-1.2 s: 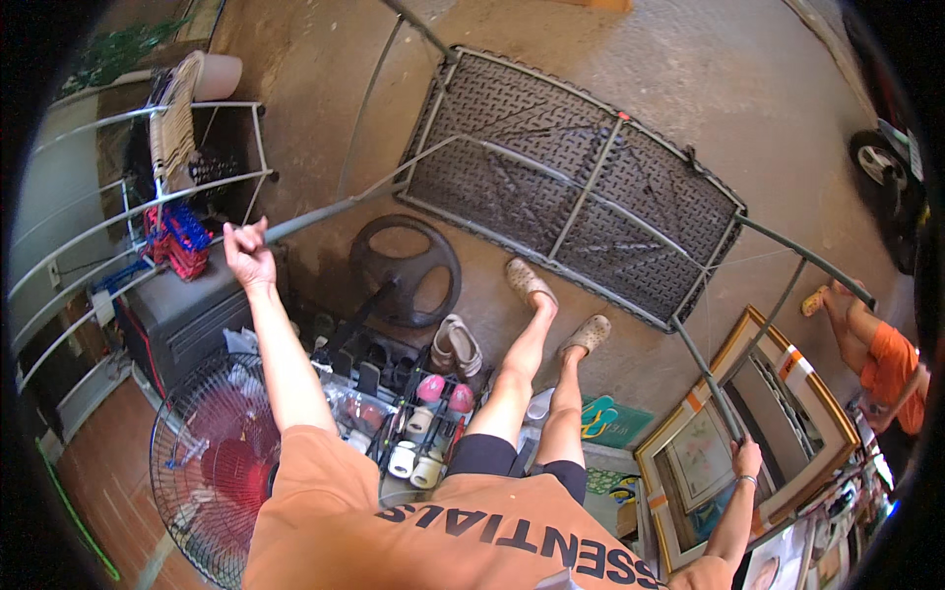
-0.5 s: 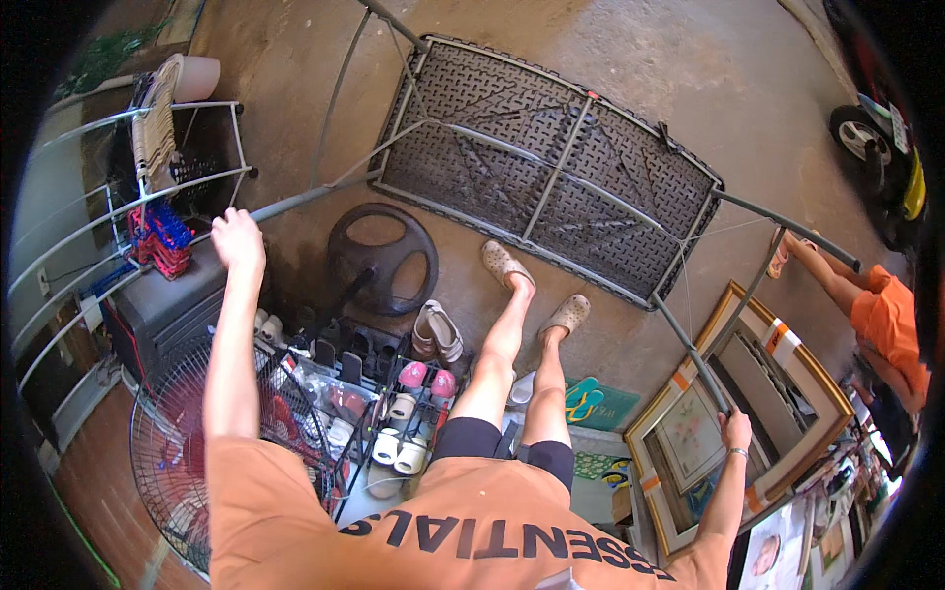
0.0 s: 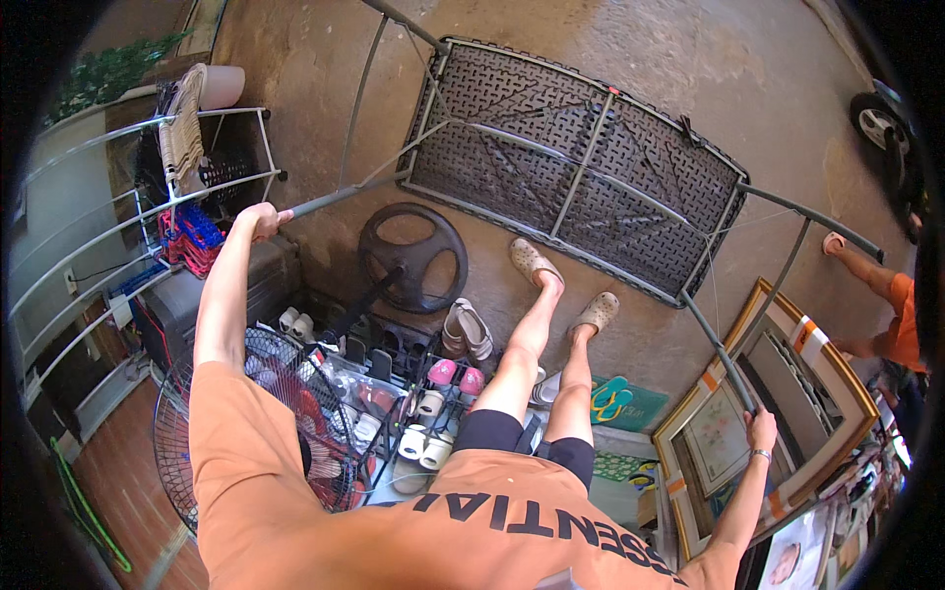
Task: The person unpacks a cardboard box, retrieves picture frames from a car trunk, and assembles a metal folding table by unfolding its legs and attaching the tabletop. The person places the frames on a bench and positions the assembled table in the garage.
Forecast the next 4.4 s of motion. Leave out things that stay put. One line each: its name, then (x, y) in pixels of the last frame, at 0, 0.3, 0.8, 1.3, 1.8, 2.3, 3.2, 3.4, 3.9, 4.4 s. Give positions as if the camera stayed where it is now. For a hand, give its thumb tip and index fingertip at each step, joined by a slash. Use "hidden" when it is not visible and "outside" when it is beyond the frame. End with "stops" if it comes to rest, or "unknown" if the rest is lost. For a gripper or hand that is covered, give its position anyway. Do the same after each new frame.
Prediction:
dark gray folding table: (579, 162) (589, 163) (608, 177) (673, 237) (590, 190) (589, 180) (582, 180) (581, 198) (569, 177) (525, 138)
left hand: (290, 215)/(268, 234) (327, 190)/(308, 177) (577, 347)/(567, 344) (654, 365)/(644, 362) (553, 278)/(546, 287) (545, 229)/(550, 232) (554, 261)/(553, 270) (561, 252)/(561, 262) (515, 257)/(494, 212) (439, 137)/(400, 116)
right hand: (747, 416)/(757, 414) (745, 415)/(757, 414) (732, 422)/(748, 398) (765, 388)/(766, 398) (842, 357)/(835, 374) (857, 381)/(849, 399) (856, 96)/(858, 107) (753, 153)/(764, 132) (647, 238)/(646, 233) (659, 145)/(693, 108)

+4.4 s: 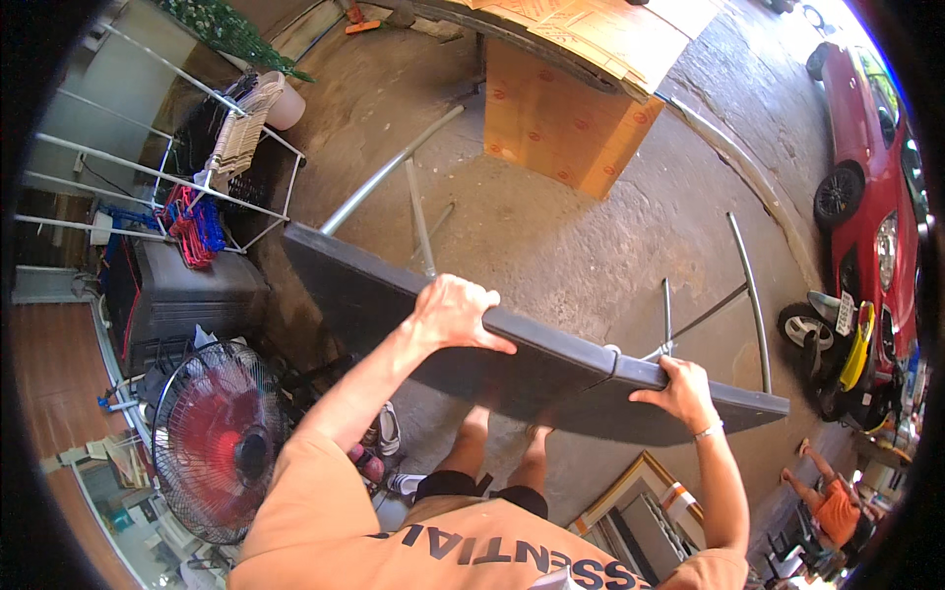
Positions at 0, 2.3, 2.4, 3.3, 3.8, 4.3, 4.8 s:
dark gray folding table: (561, 372) (511, 211) (493, 209) (447, 224) (474, 210) (497, 217) (594, 283)
left hand: (509, 352)/(479, 310) (335, 235)/(354, 254) (327, 231)/(344, 249) (319, 280)/(335, 285) (322, 264)/(321, 276) (324, 293)/(321, 290) (417, 339)/(394, 328)
right hand: (636, 397)/(666, 375) (614, 385)/(577, 390) (593, 380)/(559, 385) (549, 383)/(531, 391) (581, 390)/(644, 404) (732, 344)/(709, 365) (768, 391)/(749, 406)

